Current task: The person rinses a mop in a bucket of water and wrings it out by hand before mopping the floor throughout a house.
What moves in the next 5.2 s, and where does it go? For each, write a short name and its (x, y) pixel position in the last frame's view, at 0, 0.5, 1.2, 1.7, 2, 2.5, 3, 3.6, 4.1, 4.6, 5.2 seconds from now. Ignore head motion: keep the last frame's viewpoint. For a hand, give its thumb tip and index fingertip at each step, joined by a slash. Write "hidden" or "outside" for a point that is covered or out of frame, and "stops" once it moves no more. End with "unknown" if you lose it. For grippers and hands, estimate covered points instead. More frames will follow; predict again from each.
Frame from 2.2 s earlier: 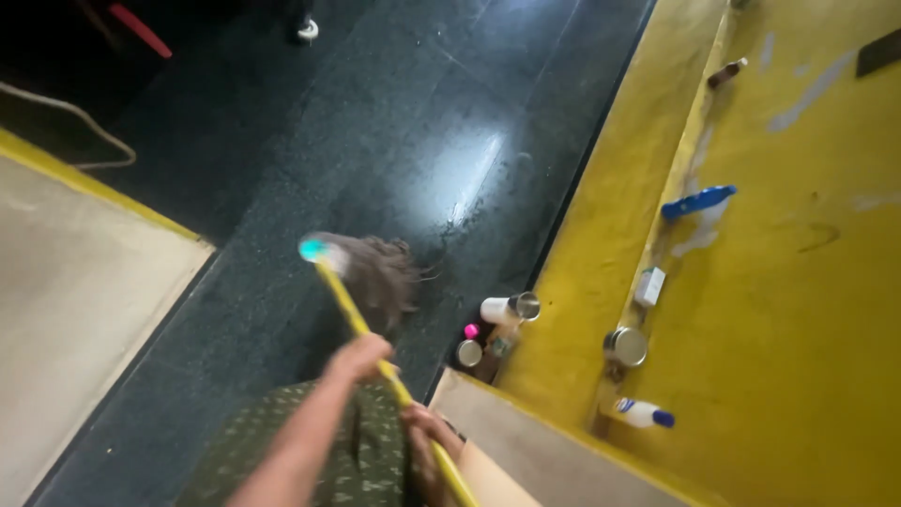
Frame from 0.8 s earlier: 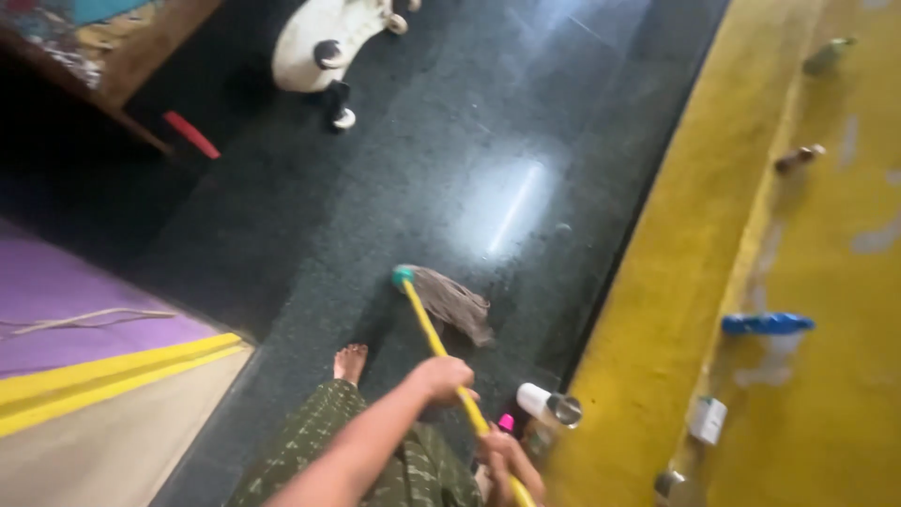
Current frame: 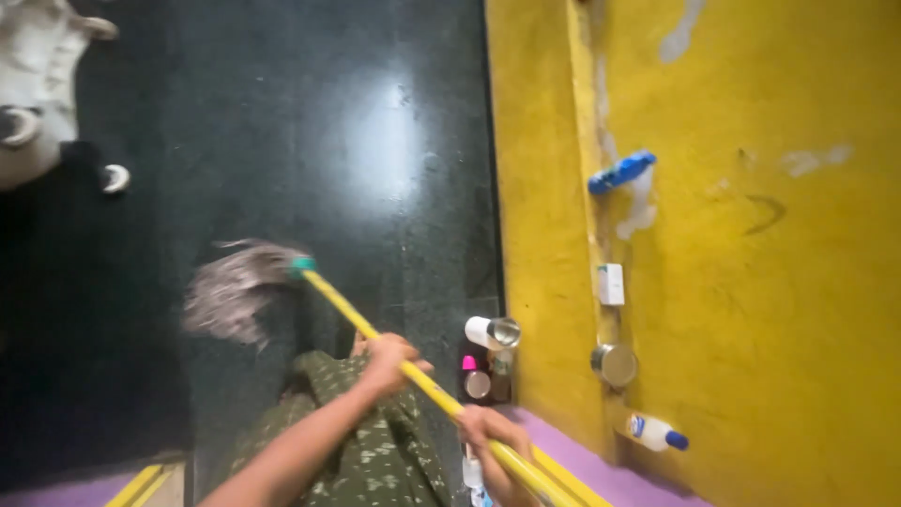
string mop with yellow handle: (349, 313) (423, 272) (135, 344) (363, 221) (457, 252) (354, 160) (243, 204) (440, 195) (454, 180) (235, 143) (352, 165)
left hand: (424, 370)/(406, 369) (471, 331)/(460, 327) (271, 303)/(258, 319) (438, 296)/(423, 290) (480, 325)/(479, 315) (413, 209)/(410, 205) (303, 222)/(307, 223) (495, 269)/(483, 262) (475, 259)/(477, 250) (311, 204)/(296, 209) (413, 235)/(398, 235)
right hand: (467, 426)/(462, 422) (509, 362)/(497, 372) (227, 346)/(238, 341) (469, 320)/(467, 318) (509, 347)/(501, 351) (452, 201)/(445, 201) (332, 205)/(343, 204) (543, 303)/(534, 304) (506, 249)/(499, 257) (278, 195)/(286, 186) (431, 256)/(439, 261)

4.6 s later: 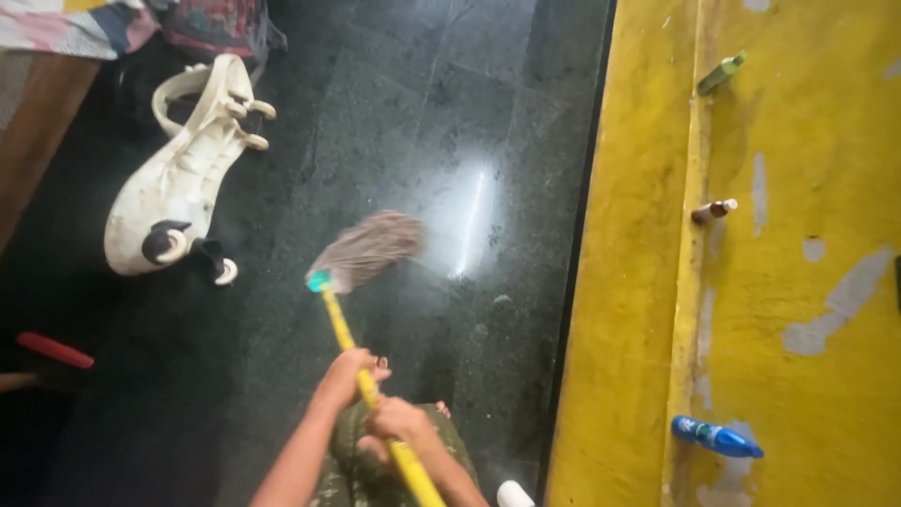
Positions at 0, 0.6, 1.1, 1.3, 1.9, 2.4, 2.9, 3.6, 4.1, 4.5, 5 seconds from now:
string mop with yellow handle: (341, 328) (438, 372) outside outside outside outside outside outside outside (479, 418) (513, 356)
left hand: (387, 373)/(373, 374) (474, 425)/(459, 420) outside outside outside outside outside outside (369, 477)/(359, 485) (526, 493)/(505, 477) (534, 413)/(531, 405)
right hand: (368, 435)/(377, 427) outside outside outside outside outside outside outside outside outside (589, 465)/(581, 467)

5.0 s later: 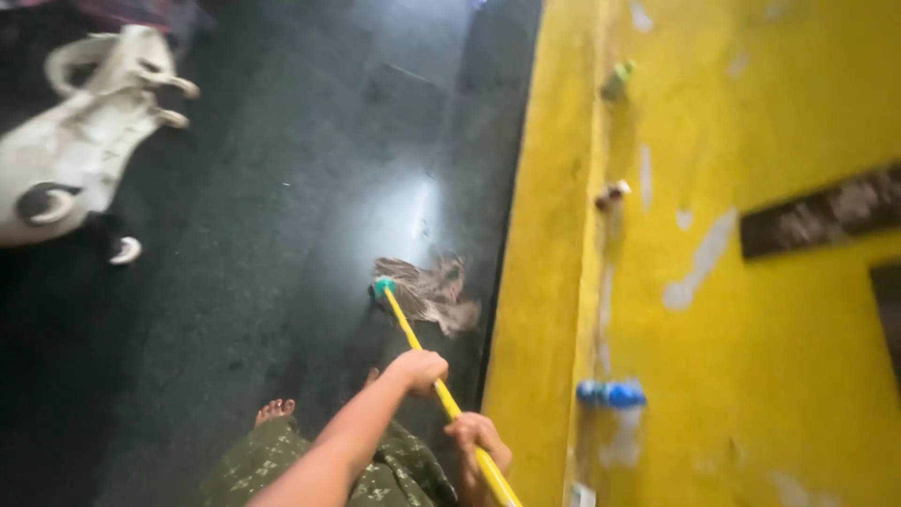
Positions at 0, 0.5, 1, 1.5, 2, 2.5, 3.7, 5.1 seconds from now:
string mop with yellow handle: (407, 330) (253, 322) (333, 220) (475, 242) (405, 150) (316, 165) (425, 143) (476, 167)
left hand: (433, 391)/(431, 384) (309, 323)/(316, 331) (403, 259)/(390, 267) (491, 307)/(490, 299) (450, 202)/(437, 205) (365, 194)/(353, 185) (478, 192)/(475, 188) (500, 214)/(493, 206)
right hand: (464, 422)/(458, 426) (329, 372)/(330, 365) (430, 248)/(432, 251) (523, 324)/(515, 330) (474, 175)/(474, 177) (411, 174)/(409, 170) (525, 161)/(517, 171) (527, 229)/(522, 238)

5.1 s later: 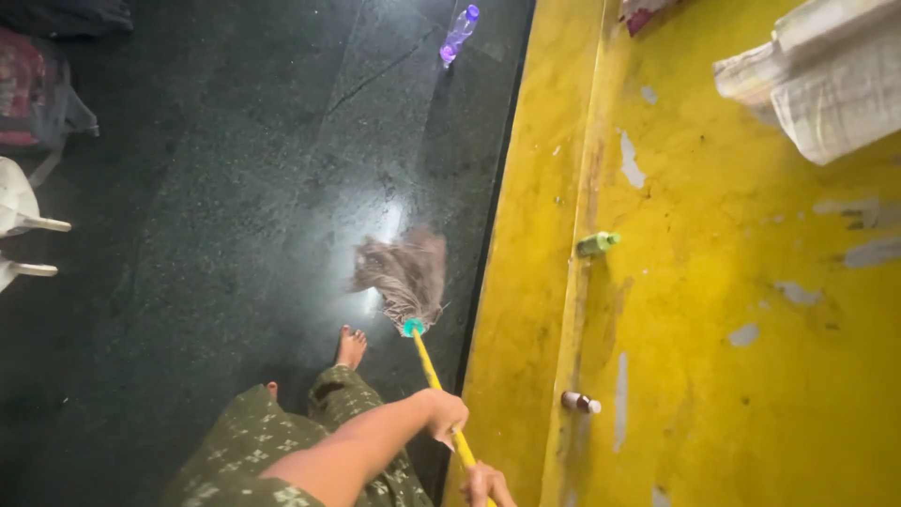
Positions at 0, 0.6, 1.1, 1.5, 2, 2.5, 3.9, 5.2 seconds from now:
string mop with yellow handle: (428, 368) (278, 251) (187, 252) (343, 179) (420, 185) (285, 105) (461, 52) outside
left hand: (452, 449)/(445, 431) (355, 281)/(336, 283) (301, 251)/(283, 265) (394, 272)/(383, 268) (433, 261)/(432, 256) (347, 168)/(345, 169) (465, 126)/(464, 123) (457, 45)/(437, 48)
right hand: (484, 468)/(478, 475) (369, 311)/(378, 312) (308, 238)/(324, 242) (424, 260)/(425, 283) (472, 243)/(462, 248) (382, 129)/(382, 131) (498, 76)/(493, 86) outside

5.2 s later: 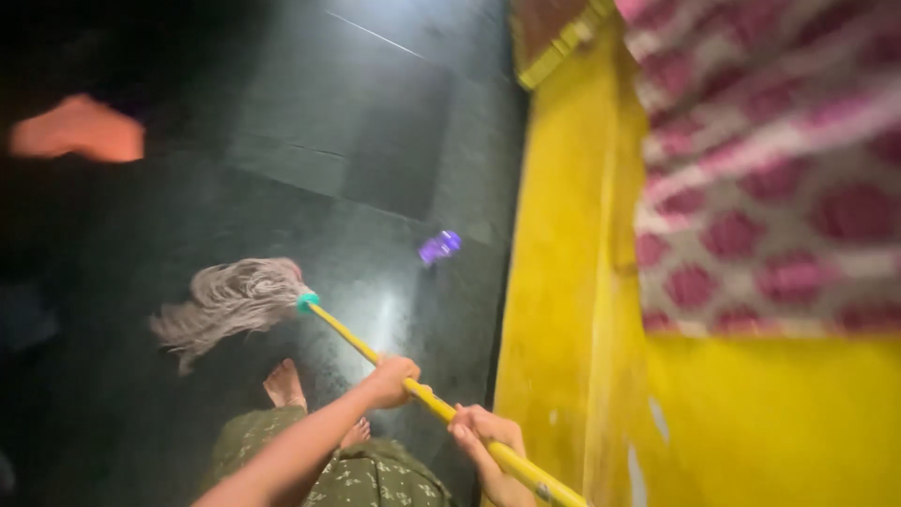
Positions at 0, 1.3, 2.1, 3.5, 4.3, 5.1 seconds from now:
string mop with yellow handle: (355, 342) (156, 372) (362, 234) (277, 178) (452, 150) (323, 61)
left hand: (426, 390)/(403, 390) (238, 362)/(245, 368) (424, 290)/(407, 295) (353, 197)/(337, 205) (466, 222)/(463, 219) (365, 118)/(359, 122)
right hand: (453, 431)/(463, 445) (258, 437)/(278, 421) (455, 304)/(454, 314) (392, 164)/(411, 160) (511, 203)/(501, 213) (409, 65)/(414, 67)

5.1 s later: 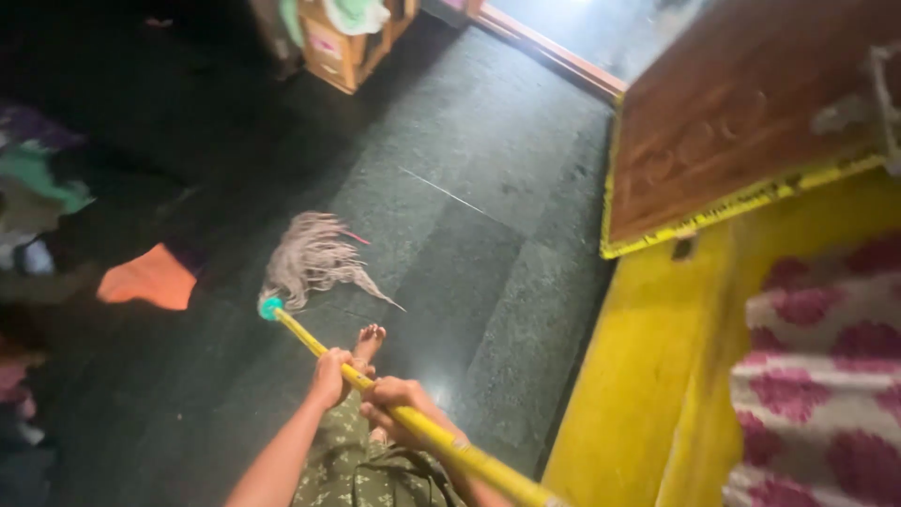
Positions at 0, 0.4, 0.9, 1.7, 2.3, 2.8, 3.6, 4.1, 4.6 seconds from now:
string mop with yellow handle: (307, 338) (457, 330) (492, 444) (345, 223) (498, 234) (567, 301) (337, 165) (422, 123) (522, 239)
left hand: (366, 359)/(361, 359) (484, 421)/(464, 409) outside (394, 260)/(398, 263) (526, 325)/(521, 318) (563, 363)/(560, 358) (396, 201)/(393, 204) (467, 216)/(457, 212) (525, 333)/(524, 326)
right hand: (365, 409)/(373, 409) (502, 478)/(497, 488) outside (388, 267)/(391, 265) (580, 354)/(575, 359) (577, 406)/(571, 418) (405, 192)/(406, 185) (501, 156)/(505, 169) (585, 321)/(574, 322)

